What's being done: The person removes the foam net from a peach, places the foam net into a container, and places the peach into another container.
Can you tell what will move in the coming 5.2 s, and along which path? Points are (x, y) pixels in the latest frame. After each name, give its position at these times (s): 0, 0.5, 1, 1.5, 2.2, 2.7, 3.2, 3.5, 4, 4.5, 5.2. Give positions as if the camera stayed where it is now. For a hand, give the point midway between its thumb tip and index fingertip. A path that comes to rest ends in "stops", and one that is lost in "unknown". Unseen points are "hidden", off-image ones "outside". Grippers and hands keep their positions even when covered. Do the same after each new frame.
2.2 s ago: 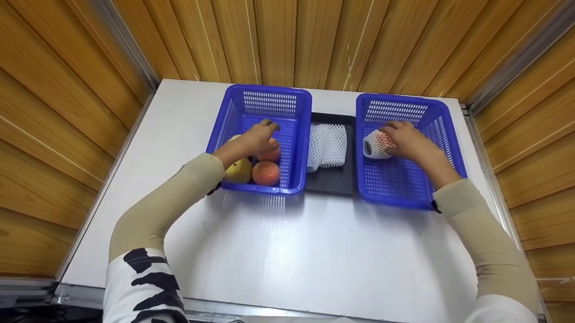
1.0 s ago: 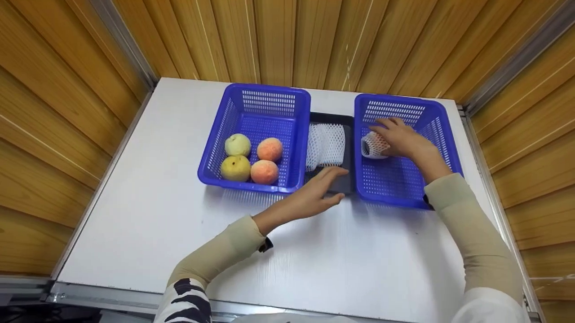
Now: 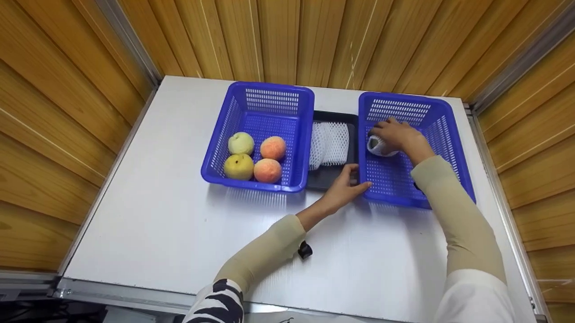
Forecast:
yellow peach: (384, 144) (395, 140) (395, 139) (397, 133) (399, 129) (387, 135) (372, 146) (362, 152) (334, 174) (316, 206) (315, 210)
white foam net: (382, 144) (393, 140) (393, 139) (395, 133) (397, 129) (387, 135) (371, 146) (361, 152) (333, 175) (315, 207) (314, 212)
left hand: (372, 178) (372, 179) (374, 180) (374, 180) (370, 184) (360, 176) (346, 173) (341, 173) (323, 177) (311, 190) (309, 207)
right hand: (381, 145) (393, 140) (394, 138) (394, 131) (397, 127) (386, 135) (370, 147) (359, 154) (332, 183) (316, 212) (314, 217)

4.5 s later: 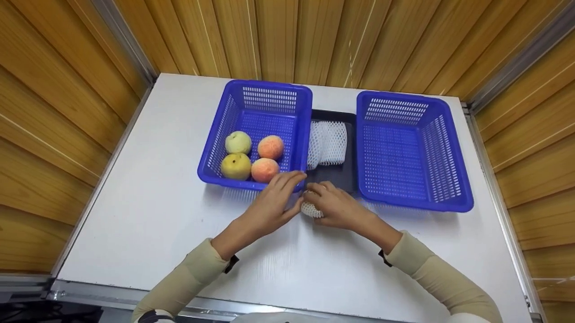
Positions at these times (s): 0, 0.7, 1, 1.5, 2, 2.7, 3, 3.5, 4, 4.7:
yellow peach: (314, 205) (313, 210) (311, 206) (303, 206) (309, 199) (314, 205) (314, 206) (313, 207) (315, 207) (329, 179)
white foam net: (313, 207) (312, 212) (311, 208) (303, 207) (311, 193) (312, 206) (311, 207) (311, 208) (315, 209) (331, 178)
left hand: (309, 190) (307, 207) (306, 217) (288, 214) (275, 211) (280, 212) (283, 213) (288, 214) (293, 213) (306, 192)
right hand: (314, 212) (312, 217) (310, 214) (307, 217) (296, 221) (311, 209) (309, 203) (308, 214) (311, 213) (337, 171)

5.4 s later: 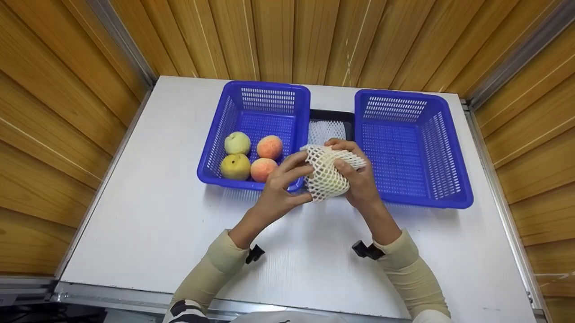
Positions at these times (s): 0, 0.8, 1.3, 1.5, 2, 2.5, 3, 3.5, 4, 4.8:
yellow peach: (328, 174) (321, 171) (312, 167) (303, 161) (282, 154) (274, 154) (266, 148) (262, 148) stops
white foam net: (331, 171) (323, 169) (327, 165) (333, 160) (355, 143) (351, 150) (359, 134) (326, 132) (328, 144) (327, 151)
left hand: (321, 184) (323, 181) (314, 175) (309, 169) (289, 162) (282, 162) (275, 157) (270, 157) stops
right hand: (338, 158) (330, 154) (342, 152) (349, 148) (376, 134) (366, 143) (370, 137) (334, 142) (315, 166) (323, 177)

